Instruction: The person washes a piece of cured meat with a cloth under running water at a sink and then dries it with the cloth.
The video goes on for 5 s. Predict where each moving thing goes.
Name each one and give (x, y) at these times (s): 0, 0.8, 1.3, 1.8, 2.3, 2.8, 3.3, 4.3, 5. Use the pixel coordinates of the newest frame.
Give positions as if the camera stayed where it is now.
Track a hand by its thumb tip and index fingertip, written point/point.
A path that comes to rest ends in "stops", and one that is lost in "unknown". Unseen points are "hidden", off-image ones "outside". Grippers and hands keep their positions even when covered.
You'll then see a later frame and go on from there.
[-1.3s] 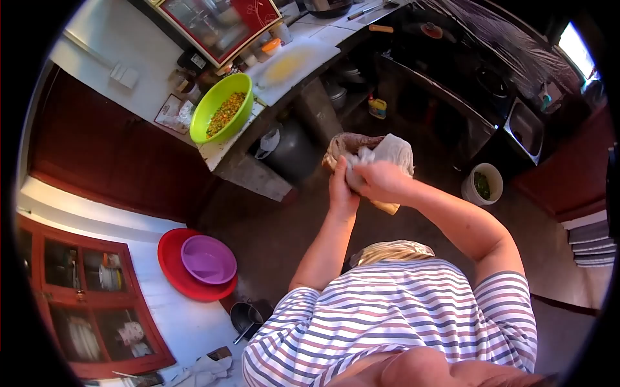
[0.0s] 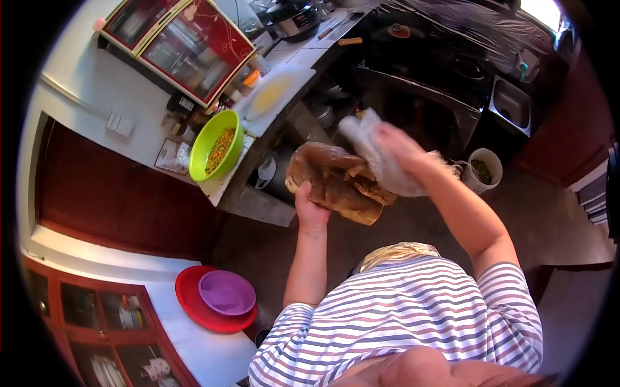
slab of cured meat: (337, 184) (352, 170) (356, 173) (378, 186) (347, 175) (354, 167) (368, 181) (367, 182) (371, 166)
grey-white cloth: (386, 157) (381, 189) (388, 194) (370, 152) (435, 203) (441, 201) (455, 192) (459, 190) (462, 202)
left hand: (304, 182)/(314, 160) (336, 161)/(344, 164) (337, 178)/(337, 167) (358, 185)/(354, 167) (316, 179)/(315, 166) (334, 170)/(329, 158) (365, 180)/(358, 172) (368, 183)/(360, 175) (359, 161)/(357, 154)
right hand: (375, 136)/(364, 133) (367, 174)/(365, 159) (399, 166)/(396, 156) (367, 145)/(369, 146) (423, 189)/(427, 191) (440, 186)/(441, 186) (455, 181)/(454, 183) (466, 177)/(464, 180) (470, 192)/(470, 193)

